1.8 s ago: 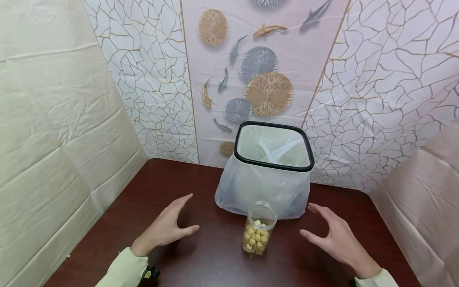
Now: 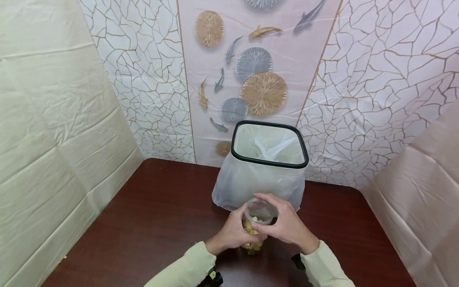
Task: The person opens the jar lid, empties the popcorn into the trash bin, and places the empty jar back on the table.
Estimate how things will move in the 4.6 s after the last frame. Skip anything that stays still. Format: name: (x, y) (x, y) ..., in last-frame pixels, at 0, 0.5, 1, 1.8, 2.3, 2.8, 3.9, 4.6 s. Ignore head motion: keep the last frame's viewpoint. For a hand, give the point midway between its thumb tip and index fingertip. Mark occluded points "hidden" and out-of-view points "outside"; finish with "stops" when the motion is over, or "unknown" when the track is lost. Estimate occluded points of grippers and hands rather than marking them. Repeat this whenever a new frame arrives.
clear plastic jar: (255, 228) (248, 220) (216, 215) (207, 219) (213, 225) stops
clear round jar lid: (260, 211) (255, 214) (239, 219) (232, 222) (238, 228) (237, 227) stops
yellow popcorn: (252, 235) (243, 224) (203, 210) (191, 216) (198, 222) (205, 228) stops
left hand: (268, 219) (260, 218) (235, 213) (227, 216) (233, 224) stops
right hand: (257, 209) (255, 211) (246, 218) (234, 222) (239, 228) (240, 225) stops

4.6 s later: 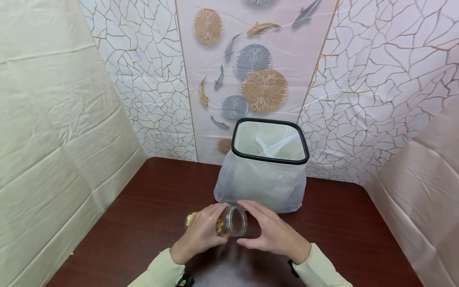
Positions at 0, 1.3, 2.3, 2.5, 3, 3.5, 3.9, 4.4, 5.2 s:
clear plastic jar: (215, 221) (216, 220) (190, 210) (185, 212) (178, 214) (178, 210) (182, 177) (200, 141) (214, 123)
clear round jar lid: (237, 221) (239, 220) (292, 223) (300, 231) (308, 248) (311, 249) stops
yellow popcorn: (205, 222) (206, 222) (185, 213) (180, 215) (173, 216) (173, 213) (175, 180) (181, 140) (196, 120)
left hand: (234, 219) (234, 219) (209, 207) (204, 208) (196, 209) (197, 205) (202, 175) (219, 140) (233, 127)
right hand: (243, 220) (242, 220) (292, 220) (301, 228) (309, 247) (310, 243) (318, 196) (313, 149) (296, 146)

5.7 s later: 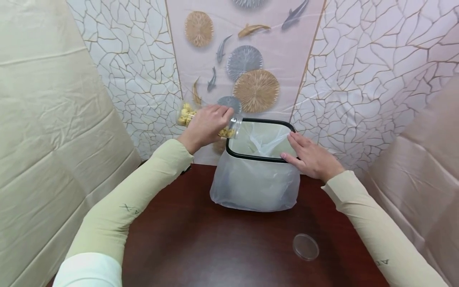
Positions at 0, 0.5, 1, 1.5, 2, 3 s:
clear plastic jar: (210, 121) (213, 121) (218, 117) (221, 115) (219, 122) (198, 168)
yellow popcorn: (203, 122) (218, 129) (238, 141) hidden hidden hidden
left hand: (230, 125) (235, 116) (246, 118) (249, 120) (239, 119) (209, 157)

